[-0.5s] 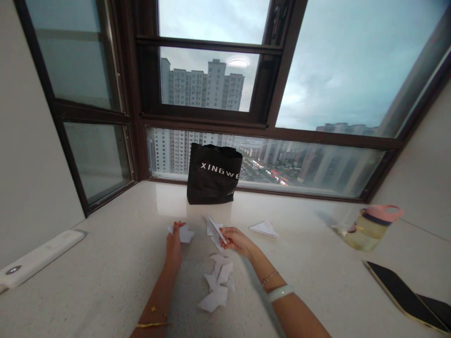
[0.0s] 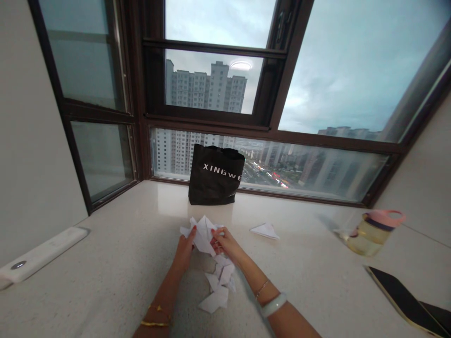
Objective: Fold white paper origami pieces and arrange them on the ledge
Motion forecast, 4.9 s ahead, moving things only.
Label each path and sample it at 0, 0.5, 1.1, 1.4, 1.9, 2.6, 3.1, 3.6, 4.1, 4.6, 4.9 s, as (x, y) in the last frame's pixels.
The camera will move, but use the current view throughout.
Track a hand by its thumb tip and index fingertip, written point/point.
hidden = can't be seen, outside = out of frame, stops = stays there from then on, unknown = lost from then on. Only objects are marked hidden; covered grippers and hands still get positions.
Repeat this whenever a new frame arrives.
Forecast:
white folded paper boat bundle: (192, 230) (192, 230) (214, 244) (239, 253) (270, 272) (272, 277) (273, 277) (274, 270) (267, 242) stops
left hand: (198, 230)/(199, 232) (184, 225)/(190, 222) (202, 228)/(211, 229) (230, 238)/(236, 239) (265, 286)/(259, 269) (274, 293)/(258, 267) (278, 294)/(264, 270) (267, 267)/(256, 265) (242, 239)/(244, 240) (203, 239)/(207, 236) (208, 234)/(210, 236)
right hand: (211, 233)/(216, 235) (219, 220)/(223, 221) (224, 240)/(223, 241) (241, 255)/(241, 243) (278, 280)/(273, 267) (281, 275)/(272, 273) (280, 277)/(270, 271) (281, 269)/(279, 268) (279, 245)/(282, 236) (230, 248)/(236, 242) (229, 240)/(231, 242)

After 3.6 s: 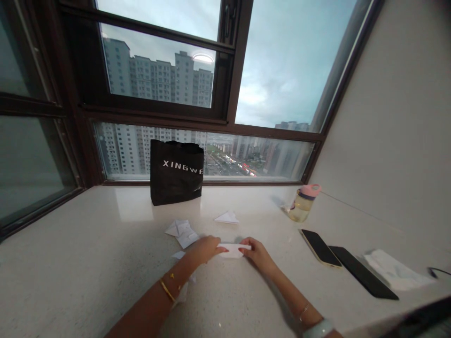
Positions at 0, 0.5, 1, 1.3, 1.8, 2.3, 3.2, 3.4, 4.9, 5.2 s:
white folded paper boat bundle: (233, 251) (229, 226) stops
white folded paper square: (187, 238) (186, 237) (185, 236) (183, 233) (172, 237) (145, 221) (175, 228) (175, 230) (153, 231) (163, 236)
white folded paper square: hidden hidden hidden hidden hidden (172, 228) hidden hidden (183, 231) (187, 236)
left hand: (227, 249)/(219, 249) (205, 229)/(208, 230) (167, 238)/(171, 234) (170, 232)/(173, 233) (173, 235)/(168, 225) (151, 235)/(149, 226) (181, 242)/(183, 237) (181, 244)/(183, 238) (159, 227)/(157, 226) (170, 233)/(167, 231)
right hand: (239, 248)/(238, 247) (240, 227)/(242, 219) (195, 240)/(202, 233) (194, 233)/(196, 234) (189, 237)/(184, 236) (176, 239)/(177, 227) (193, 226)/(196, 233) (191, 228)/(198, 232) (187, 238)/(184, 232) (193, 241)/(193, 230)

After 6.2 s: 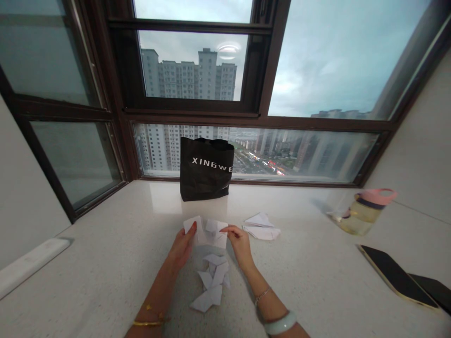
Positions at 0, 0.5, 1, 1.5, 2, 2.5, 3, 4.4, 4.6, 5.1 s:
white folded paper square: (194, 230) (208, 239) (208, 235) (218, 236) (268, 251) stops
white folded paper square: (216, 234) (212, 240) (209, 235) (218, 237) (268, 251) stops
white pointed origami piece: (207, 299) (207, 299) (207, 299) (207, 299) (207, 299) (207, 299) (207, 299) (210, 241) (212, 239) (202, 233)
left hand: (196, 224)/(201, 224) (213, 232)/(208, 222) (211, 234)/(209, 230) (210, 234)/(207, 223) (202, 234)/(204, 230) (202, 236)/(206, 234) (214, 237)/(210, 244) (207, 232)/(214, 237) (217, 242)/(219, 242) (201, 227)/(203, 228)
right hand: (228, 233)/(221, 233) (218, 236)/(218, 237) (212, 239)/(212, 229) (226, 234)/(226, 230) (278, 251)/(273, 242) (219, 261)/(221, 254) (214, 247)/(219, 233) (219, 247)/(212, 223) (219, 245)/(217, 220) (216, 271)/(218, 261)

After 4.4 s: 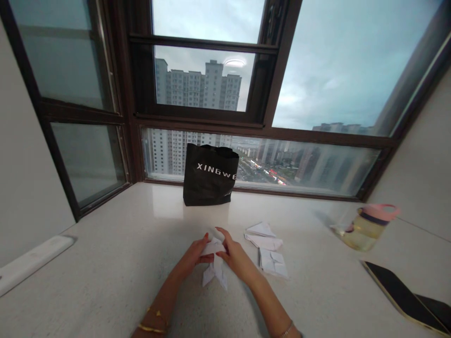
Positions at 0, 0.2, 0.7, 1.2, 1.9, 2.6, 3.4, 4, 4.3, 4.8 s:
white pointed origami piece: (214, 247) (215, 246) (205, 238) (220, 246) (226, 259) (274, 291) stops
white pointed origami piece: (216, 269) (216, 269) (215, 276) (219, 250) (229, 264) (278, 291) (291, 298) stops
left hand: (211, 238)/(217, 244) (220, 249)/(221, 249) (205, 233)/(206, 234) (215, 240)/(218, 234) (226, 253)/(228, 242) (233, 261)/(235, 259) (203, 249)/(207, 239) (204, 252)/(208, 244) stops
right hand: (221, 255)/(215, 229) (221, 252)/(220, 226) (217, 279)/(220, 269) (224, 243)/(220, 246) (227, 258)/(220, 255) (287, 289)/(281, 281) (208, 253)/(211, 236) (210, 253)/(210, 239) stops

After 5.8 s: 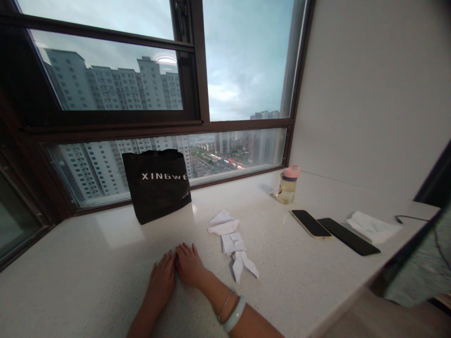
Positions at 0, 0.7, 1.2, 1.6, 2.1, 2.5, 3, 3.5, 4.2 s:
left hand: (170, 268)/(175, 255) (170, 268)/(175, 255) (170, 268)/(175, 255) (170, 267)/(175, 255) (170, 268)/(175, 255) (170, 268)/(175, 255) (170, 268)/(176, 255) (170, 268)/(176, 254) (254, 277)/(249, 251)
right hand: (176, 264)/(174, 250) (177, 265)/(175, 249) (177, 264)/(175, 249) (176, 265)/(174, 250) (176, 265)/(175, 250) (176, 264)/(174, 250) (176, 265)/(175, 250) (177, 264)/(175, 250) (215, 219)/(213, 213)

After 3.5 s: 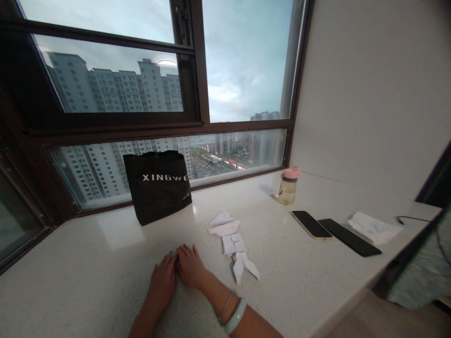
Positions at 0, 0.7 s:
left hand: (171, 269)/(177, 255) (255, 278)/(249, 252)
right hand: (178, 265)/(175, 251) (215, 220)/(213, 214)

